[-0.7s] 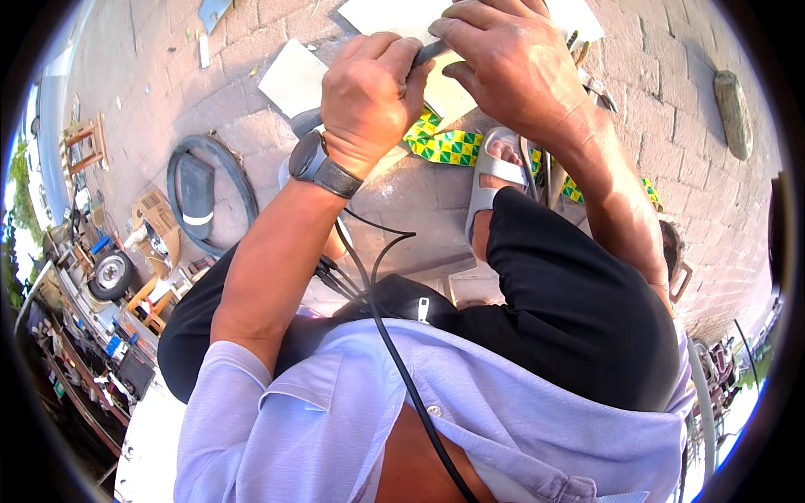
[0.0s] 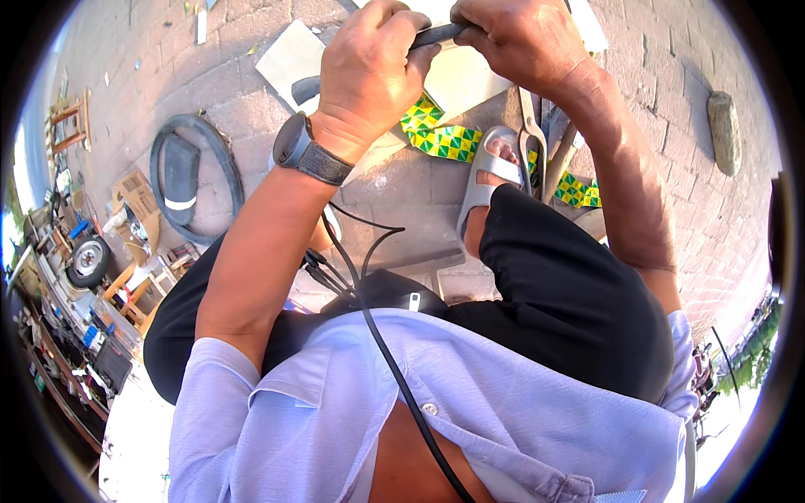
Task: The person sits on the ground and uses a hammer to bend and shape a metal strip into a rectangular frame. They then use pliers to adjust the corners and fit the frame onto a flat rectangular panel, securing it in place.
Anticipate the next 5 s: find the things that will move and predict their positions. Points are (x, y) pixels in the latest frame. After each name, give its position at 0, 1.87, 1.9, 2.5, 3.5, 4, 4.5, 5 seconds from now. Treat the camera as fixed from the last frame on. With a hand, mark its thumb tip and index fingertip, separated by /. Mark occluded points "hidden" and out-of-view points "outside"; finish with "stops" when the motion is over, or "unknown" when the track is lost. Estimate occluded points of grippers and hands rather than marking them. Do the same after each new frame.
cream panel with grey rubber edging: (438, 35) (438, 28) (438, 28) (468, 74) (501, 64) (504, 68) stops
left hand: (435, 47)/(433, 27) (442, 26)/(435, 16) (443, 26)/(435, 17) (449, 85)/(451, 69) (444, 90)/(446, 72) (442, 98)/(442, 77) stops
right hand: (474, 28)/(484, 26) (478, 11)/(485, 11) (479, 12)/(486, 12) (492, 79)/(490, 54) (548, 97)/(562, 34) (545, 104)/(551, 39) (546, 114)/(554, 43) (543, 111)/(548, 45)

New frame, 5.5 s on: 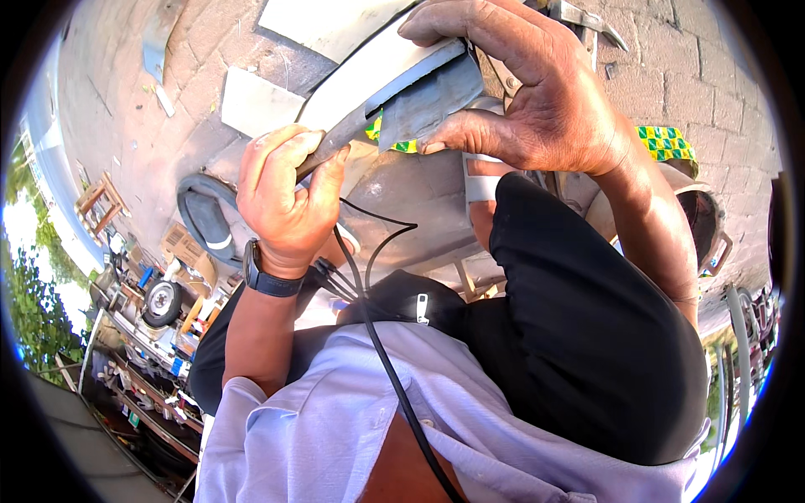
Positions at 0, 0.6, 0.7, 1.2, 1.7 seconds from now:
cream panel with grey rubber edging: (390, 82) (358, 112) (348, 117) (345, 118) (393, 56)
left hand: (337, 150)/(316, 137) (317, 167)/(293, 159) (314, 172)/(291, 164) (324, 177)/(302, 172) (388, 138)/(371, 121)
right hand: (445, 144)/(423, 24) (406, 162)/(374, 49) (395, 168)/(356, 59) (400, 158)/(344, 46) (476, 77)/(469, 16)

